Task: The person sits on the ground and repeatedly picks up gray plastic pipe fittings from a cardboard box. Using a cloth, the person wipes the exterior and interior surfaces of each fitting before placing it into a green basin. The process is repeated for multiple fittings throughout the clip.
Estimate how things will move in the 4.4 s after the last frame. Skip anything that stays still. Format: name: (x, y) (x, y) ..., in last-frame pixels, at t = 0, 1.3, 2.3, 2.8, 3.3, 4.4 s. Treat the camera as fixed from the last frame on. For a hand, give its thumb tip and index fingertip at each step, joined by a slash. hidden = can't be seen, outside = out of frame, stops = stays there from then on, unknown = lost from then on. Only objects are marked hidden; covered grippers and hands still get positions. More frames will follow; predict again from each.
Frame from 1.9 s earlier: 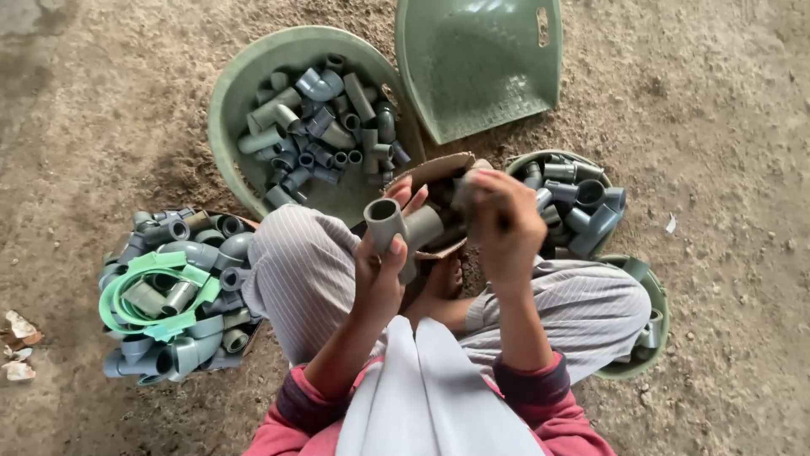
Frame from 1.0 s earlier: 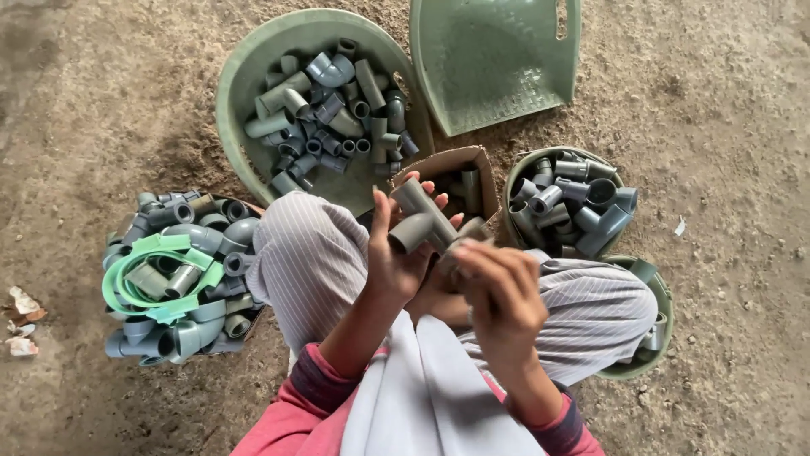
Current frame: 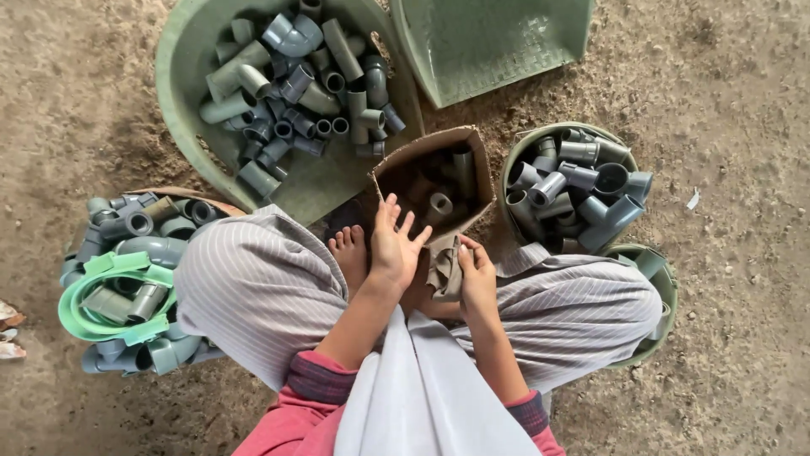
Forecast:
gray-brown wiping cloth: (444, 270) (370, 199) (455, 277) (438, 283) (460, 273) (449, 276)
gray-green straight pipe coupling: (258, 180) (265, 128) (428, 282) (419, 275) (422, 286) (414, 266)
left hand: (380, 201)/(392, 194) (248, 118)/(230, 77) (397, 264)/(416, 212) (403, 263)/(416, 224) (390, 282)/(416, 240) (384, 238)/(419, 208)
right hand: (464, 248)/(460, 237) (376, 148)/(360, 145) (460, 292)/(453, 284) (443, 301)/(437, 291) (454, 270)/(453, 254) (436, 271)/(445, 258)

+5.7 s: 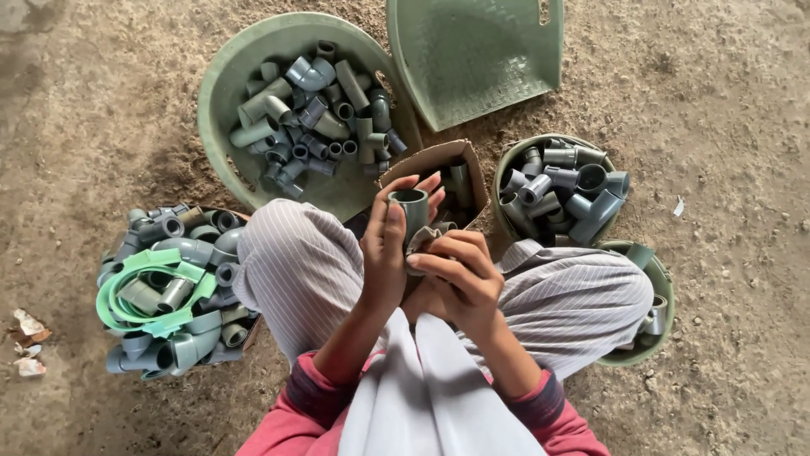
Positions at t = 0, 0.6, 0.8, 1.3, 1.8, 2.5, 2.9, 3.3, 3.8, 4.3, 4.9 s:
gray-brown wiping cloth: (427, 243) (451, 259) (468, 244) (441, 256) (526, 243) (475, 259) (477, 256) (524, 228) (464, 232) (461, 251) (410, 148)
gray-green straight pipe coupling: (409, 218) (421, 244) (396, 208) (400, 216) (417, 252) (428, 242) (446, 228) (441, 232) (433, 252) (443, 208) hidden
left hand: (390, 206)/(412, 180) (425, 240)/(427, 202) (362, 188)/(378, 166) (394, 207)/(361, 164) (452, 286)/(410, 199) (414, 226)/(424, 234) (450, 247)/(454, 220) (450, 269)/(422, 218) (456, 280)/(427, 231) (446, 217)/(435, 207) (349, 165)/(351, 159)
right hand: (422, 266)/(414, 260) (435, 232)/(434, 234) (493, 225)/(491, 218) (429, 247)/(435, 232) (553, 232)/(567, 211) (450, 254)/(467, 247) (481, 230)/(469, 233) (525, 222)/(522, 203) (447, 232)/(439, 223) (469, 224)/(453, 226) (391, 141)/(398, 125)

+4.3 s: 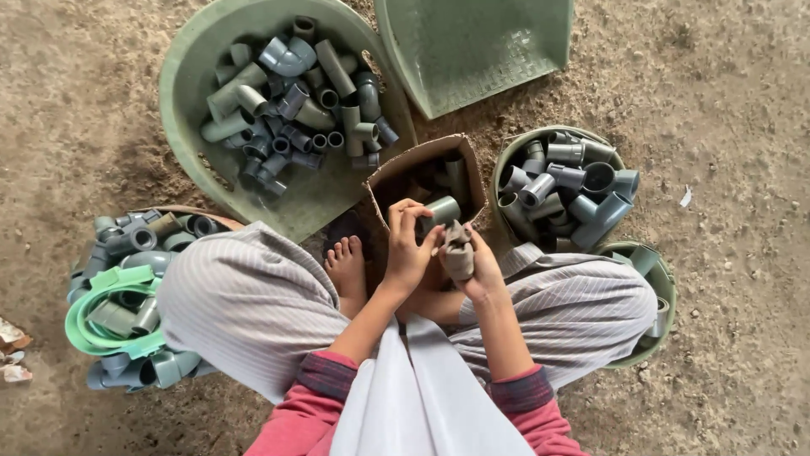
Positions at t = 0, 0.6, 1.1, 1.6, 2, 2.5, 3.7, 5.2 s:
gray-brown wiping cloth: (457, 253) (400, 146) (376, 140) (438, 180) (381, 280) (437, 235) (468, 262) (500, 273)
gray-green tee pipe fitting: (356, 130) (356, 130) (356, 130) (372, 184) (396, 264) (399, 275) (377, 257) (391, 262)
left hand: (440, 225)/(428, 216) (334, 162)/(336, 155) (350, 158)/(345, 158) (358, 180)/(364, 163) (333, 282)/(381, 241) (324, 257)/(400, 236) (344, 255)/(365, 228) (396, 287)/(372, 239)
right hand: (465, 225)/(448, 227) (379, 138)/(387, 118) (367, 143)/(369, 133) (420, 161)/(454, 127) (390, 304)/(374, 287) (442, 252)/(429, 246) (470, 243)/(469, 229) (532, 251)/(513, 234)

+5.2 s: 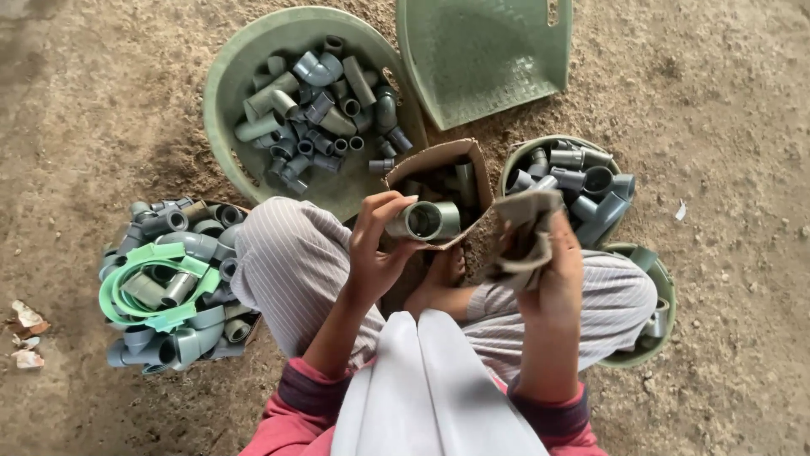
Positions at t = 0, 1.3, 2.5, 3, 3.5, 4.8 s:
gray-brown wiping cloth: (523, 237) (473, 185) (425, 246) (433, 229) (435, 268) (480, 230)
gray-green tee pipe fitting: (424, 222) (430, 243) (401, 214) (408, 212) (415, 220) (430, 223)
left hand: (430, 241)/(410, 197) (450, 272)/(419, 219) (387, 218)/(385, 174) (356, 222)/(401, 191) (386, 226)/(410, 205) (439, 261)/(424, 180)
right hand: (552, 215)/(534, 202) (476, 213)/(460, 201) (426, 269)/(409, 265) (443, 250)/(426, 239) (439, 237)/(434, 223) (480, 217)/(475, 192)

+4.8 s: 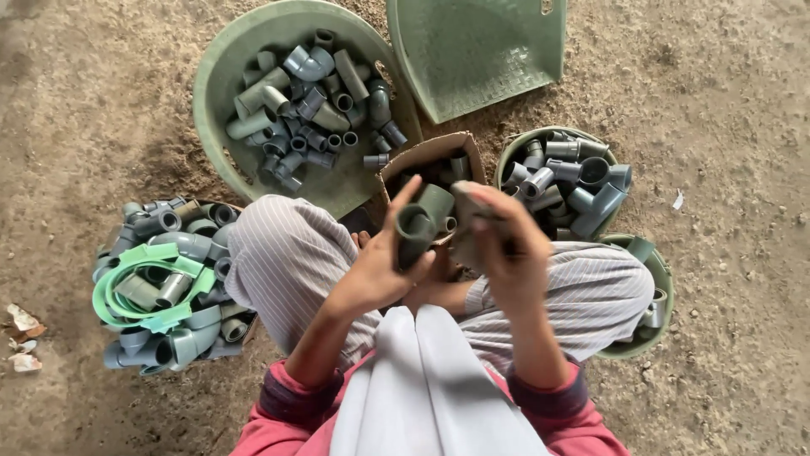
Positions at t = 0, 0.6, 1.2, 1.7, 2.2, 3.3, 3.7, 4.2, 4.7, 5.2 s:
gray-brown wiping cloth: (471, 228) (476, 207) (432, 213) (440, 247) (397, 224) (399, 195) (429, 209) (471, 243) (467, 221) (482, 281)
gray-green tee pipe fitting: (421, 222) (440, 211) (414, 220) (432, 192) hidden hidden hidden hidden hidden hidden
gray threaded pipe adapter: hidden hidden hidden hidden hidden (351, 171) (409, 202) (453, 230) (442, 216) (467, 231)
left hand: (432, 259)/(415, 178) (406, 250)/(398, 175) (421, 185)/(420, 176) (397, 173)/(400, 166) (324, 175)/(313, 171) (328, 160)/(354, 152) (390, 195)/(409, 189) (421, 222)/(458, 206) (440, 215)/(442, 194) (449, 231)/(464, 208)
right hand: (471, 215)/(466, 190) (479, 206)/(464, 191) (437, 215)/(434, 202) (449, 226)/(456, 200) (390, 192)/(384, 188) (416, 157)/(404, 155) (427, 238)/(413, 227) (489, 221)/(475, 218) (460, 249)/(457, 242) (484, 211)/(467, 208)

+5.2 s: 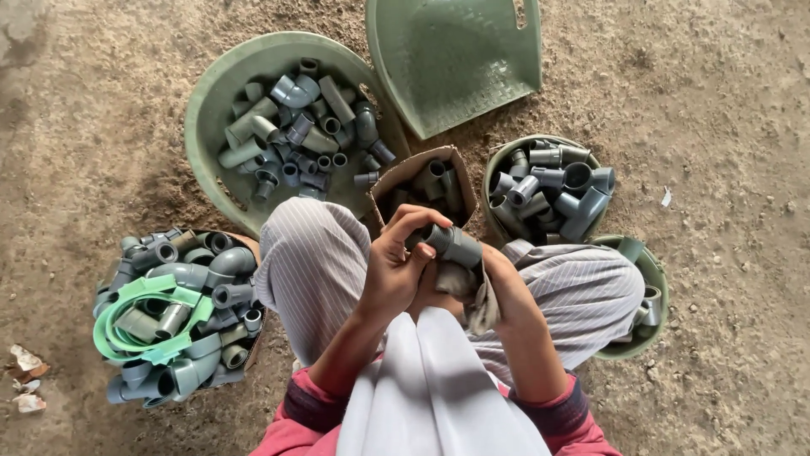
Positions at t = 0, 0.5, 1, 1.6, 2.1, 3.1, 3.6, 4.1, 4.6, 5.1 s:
gray-brown wiping cloth: (473, 291) (472, 272) (477, 278) (532, 248) (466, 256) (406, 254) (343, 234) (348, 201) (400, 214) (417, 232)
gray threaded pipe adapter: (452, 244) (433, 229) (441, 247) (439, 260) (434, 247) hidden hidden hidden hidden hidden
small blue-gray pipe fitting: (310, 194) (310, 194) (310, 194) (310, 194) (310, 194) (310, 194) (315, 205) (315, 166) (397, 227) (411, 257)
left hand: (433, 245)/(448, 221) (402, 226)/(426, 209) (423, 253)/(437, 228) (440, 286)/(422, 243) (446, 262)/(444, 246) (351, 209)/(350, 199) (312, 215)/(292, 197) (303, 165)/(297, 149) (372, 204)/(411, 195) (381, 221)/(401, 209)
right hand: (470, 222)/(454, 221) (451, 271)/(466, 260) (470, 249)/(466, 238) (568, 257)/(576, 223) (461, 239)/(449, 227) (388, 216)/(393, 228) (327, 211)/(334, 206) (322, 170)/(325, 174) (397, 239)/(397, 227) (414, 254)/(416, 245)

